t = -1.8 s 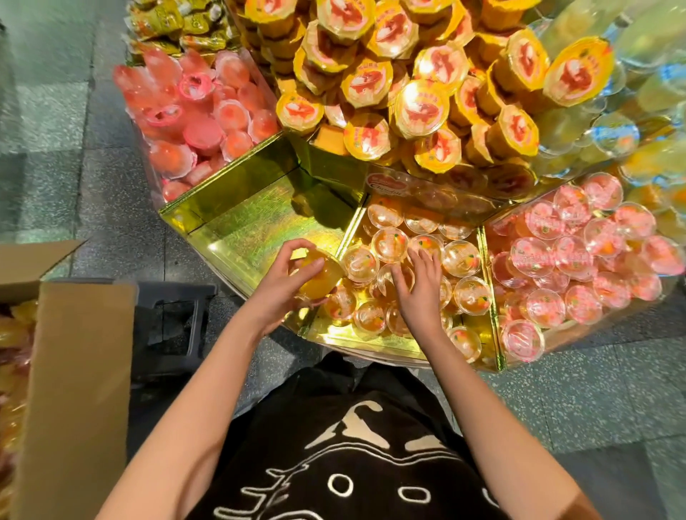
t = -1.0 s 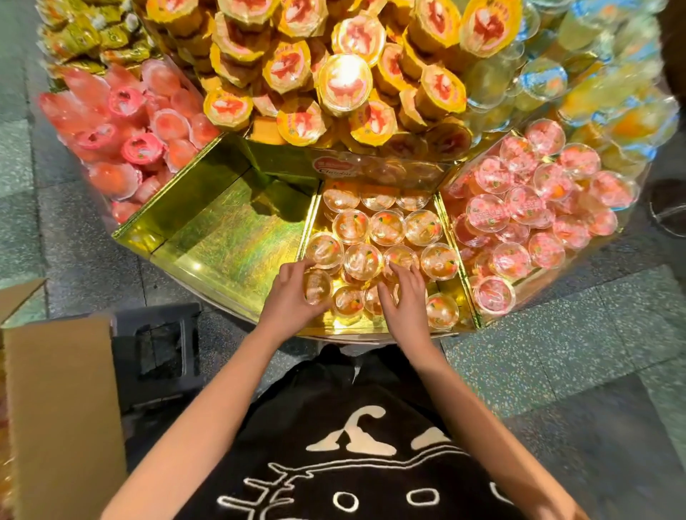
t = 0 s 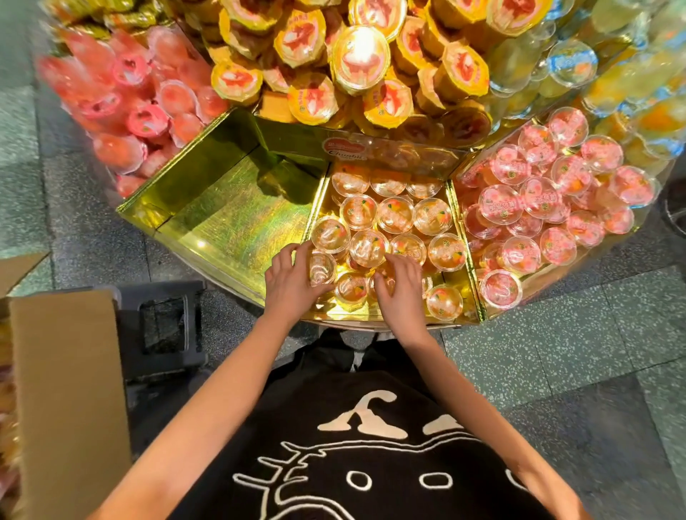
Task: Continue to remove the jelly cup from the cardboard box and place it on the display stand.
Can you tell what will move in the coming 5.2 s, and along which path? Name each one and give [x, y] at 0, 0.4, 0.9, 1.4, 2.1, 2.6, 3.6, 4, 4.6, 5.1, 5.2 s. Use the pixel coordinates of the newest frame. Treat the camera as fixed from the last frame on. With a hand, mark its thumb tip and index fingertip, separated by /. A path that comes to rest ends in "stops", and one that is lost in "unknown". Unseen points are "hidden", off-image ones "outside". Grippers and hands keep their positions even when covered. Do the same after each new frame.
orange jelly cup: hidden hidden hidden outside outside outside [0, 404] [4, 417] outside [8, 403] [7, 405]
left hand: [332, 283]/[304, 241] [274, 301]/[243, 270] [116, 426]/[70, 426] outside outside outside outside/[0, 449] outside/[5, 447] outside/[17, 435] stops
right hand: [378, 274]/[385, 255] [328, 275]/[330, 247] [172, 373]/[163, 343] [4, 472]/outside outside outside outside outside outside outside outside

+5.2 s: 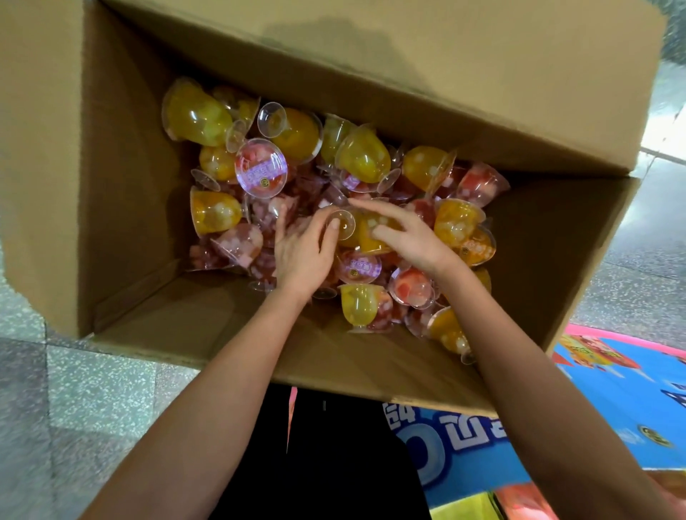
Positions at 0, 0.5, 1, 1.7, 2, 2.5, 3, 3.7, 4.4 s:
orange jelly cup: [375, 233] [407, 236] outside outside outside outside outside outside outside
orange jelly cup: [346, 225] [358, 225] [355, 416] outside outside outside outside outside outside
orange jelly cup: hidden [340, 265] [291, 399] outside outside outside outside outside outside
left hand: [330, 218]/[333, 209] [327, 212]/[341, 195] [344, 385]/[350, 303] outside outside outside outside outside outside
right hand: [369, 232]/[348, 202] [405, 224]/[398, 180] [446, 495]/[475, 451] outside outside outside outside outside outside

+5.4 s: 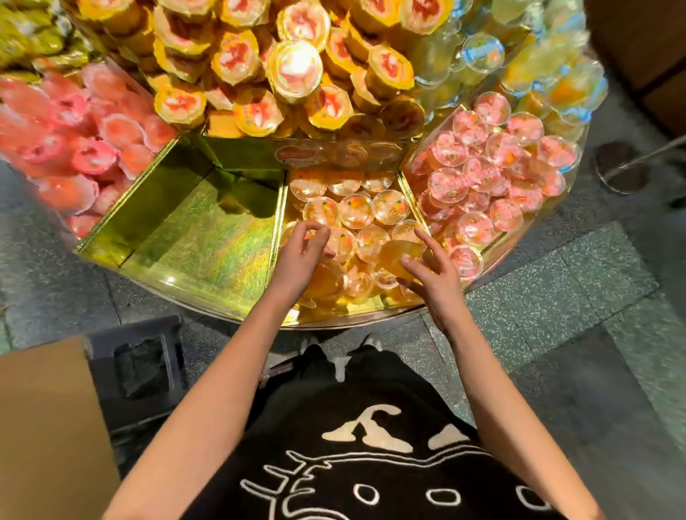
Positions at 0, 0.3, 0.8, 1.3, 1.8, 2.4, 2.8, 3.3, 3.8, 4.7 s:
orange jelly cup: [400, 257] [422, 264] [376, 280] [367, 280] [366, 278] [405, 264] stops
orange jelly cup: [324, 281] [348, 277] [319, 287] [310, 272] [304, 266] [366, 253] [412, 269] stops
left hand: [330, 227]/[330, 226] [355, 238]/[349, 236] [324, 253]/[305, 266] [327, 258]/[296, 252] [327, 265]/[293, 246] [391, 264]/[366, 224] [428, 284]/[411, 241] [413, 290]/[399, 250] [413, 280]/[392, 247] [411, 270]/[393, 240]
right hand: [397, 262]/[412, 231] [398, 285]/[401, 245] [371, 299]/[352, 264] [365, 298]/[354, 262] [363, 294]/[353, 255] [411, 271]/[420, 240] [452, 260]/[462, 233] [455, 259]/[463, 233] [445, 260]/[453, 233] [435, 263]/[441, 236]

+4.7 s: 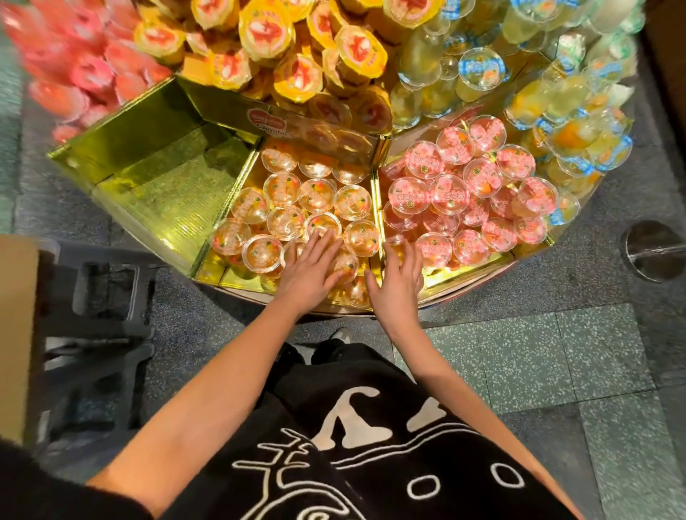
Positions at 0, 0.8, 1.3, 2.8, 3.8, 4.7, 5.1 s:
left hand: [343, 269]/[338, 234] outside outside outside outside outside outside
right hand: [368, 269]/[386, 244] outside/[1, 272] outside outside outside outside outside

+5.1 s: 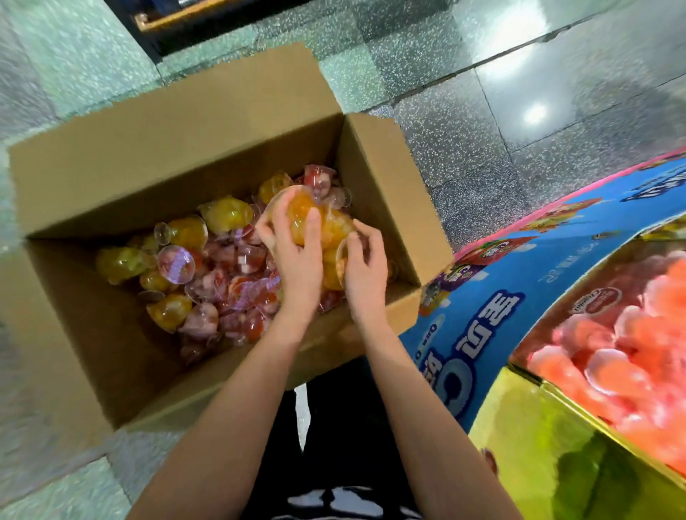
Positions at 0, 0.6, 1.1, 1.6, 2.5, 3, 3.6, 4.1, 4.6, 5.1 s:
orange jelly cup: [336, 268] outside outside outside outside outside outside outside outside outside
orange jelly cup: [334, 228] outside outside outside outside outside outside outside outside outside
orange jelly cup: [299, 210] outside outside outside outside outside outside outside outside outside
left hand: [315, 213]/[303, 192] outside/[468, 513] outside outside outside outside outside outside outside outside
right hand: [353, 237]/[350, 225] outside outside outside outside outside outside outside outside outside

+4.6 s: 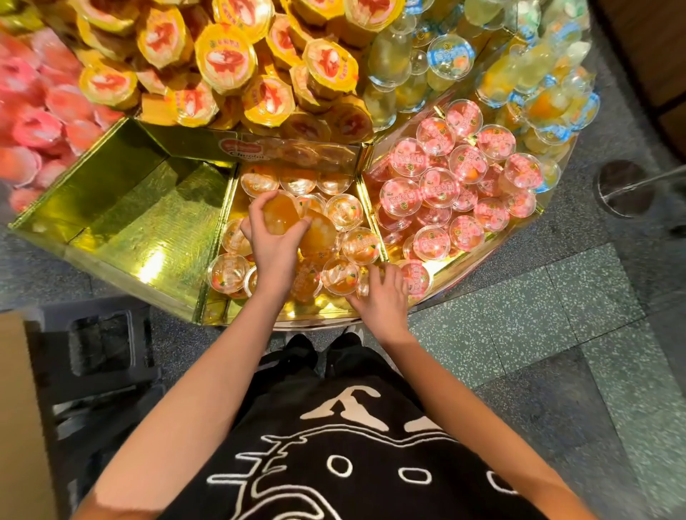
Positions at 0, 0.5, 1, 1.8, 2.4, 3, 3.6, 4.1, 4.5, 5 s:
orange jelly cup: [316, 236] [321, 234] [304, 221] [341, 175] [337, 180] [338, 184] [338, 184] [338, 184] [338, 184] hidden
orange jelly cup: [280, 213] [290, 208] [266, 202] [228, 191] [253, 177] [296, 177] [294, 177] [291, 184] [291, 184] hidden
left hand: [311, 219]/[280, 190] [319, 222]/[297, 179] [267, 185]/[267, 184] [249, 170]/[233, 164] [275, 193]/[241, 154] [310, 198]/[283, 159] [305, 199]/[277, 155] [263, 217]/[246, 180] [97, 328]/[51, 306] outside
right hand: [350, 293]/[372, 268] [300, 250]/[311, 199] [274, 238]/[301, 224] [323, 194]/[347, 182] [320, 191]/[345, 180] [352, 189]/[358, 192] [347, 206]/[358, 200] [321, 223]/[340, 192] [157, 300]/[154, 260] outside

